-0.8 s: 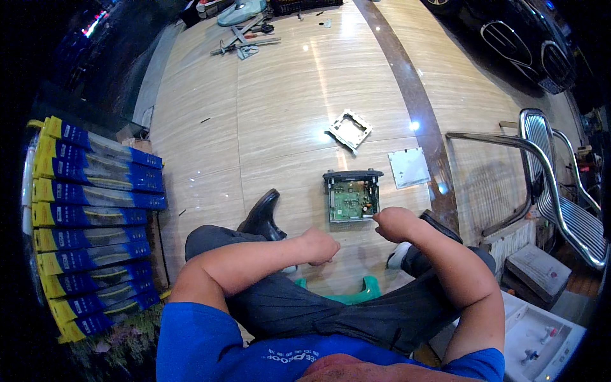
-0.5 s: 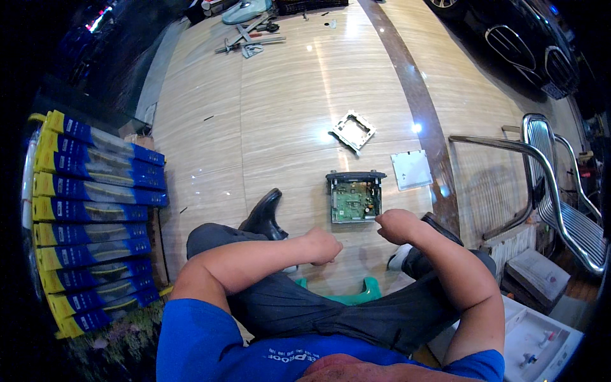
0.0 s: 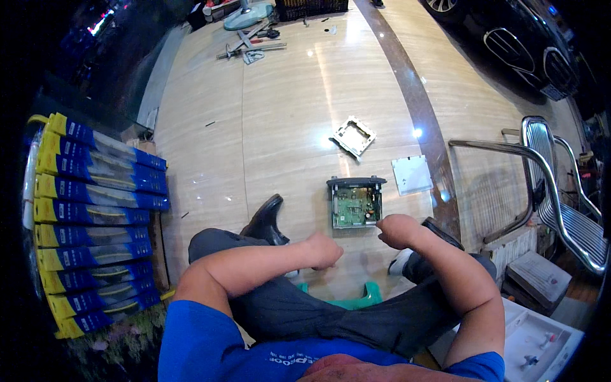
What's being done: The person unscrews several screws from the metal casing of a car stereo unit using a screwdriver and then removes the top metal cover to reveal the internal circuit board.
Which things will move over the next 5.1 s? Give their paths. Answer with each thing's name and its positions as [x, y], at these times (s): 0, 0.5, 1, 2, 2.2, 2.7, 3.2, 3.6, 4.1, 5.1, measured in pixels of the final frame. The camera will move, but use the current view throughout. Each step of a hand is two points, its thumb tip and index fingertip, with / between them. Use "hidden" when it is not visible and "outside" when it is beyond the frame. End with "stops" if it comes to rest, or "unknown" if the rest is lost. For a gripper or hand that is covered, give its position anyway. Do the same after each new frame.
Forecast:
right hand: [382, 238]/[385, 232] [381, 236]/[387, 234] [381, 236]/[387, 234] [381, 236]/[387, 234] [381, 236]/[388, 234] [382, 237]/[388, 234] [383, 236]/[388, 235] [384, 238]/[390, 236] [386, 239]/[386, 240] [399, 230]/[387, 227]

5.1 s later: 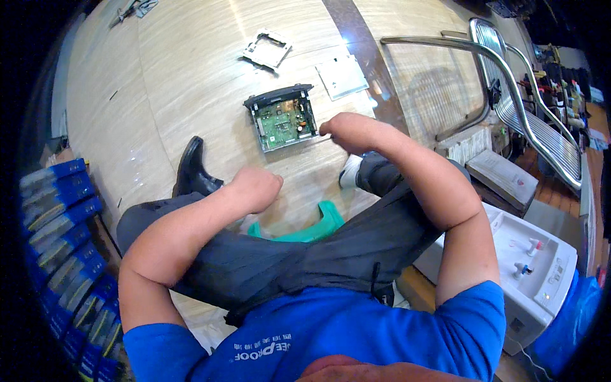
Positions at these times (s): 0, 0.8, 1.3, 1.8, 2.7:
thin screwdriver: [316, 134] [358, 108] [346, 104] [335, 89] [335, 89]
left hand: [273, 200]/[266, 187] [273, 91]/[267, 62] [279, 62]/[271, 47] [250, 71]/[245, 55] [257, 80]/[253, 63]
right hand: [340, 137]/[325, 137] [364, 115]/[366, 113] [342, 109]/[344, 107] [332, 88]/[339, 89] [337, 87]/[337, 87]

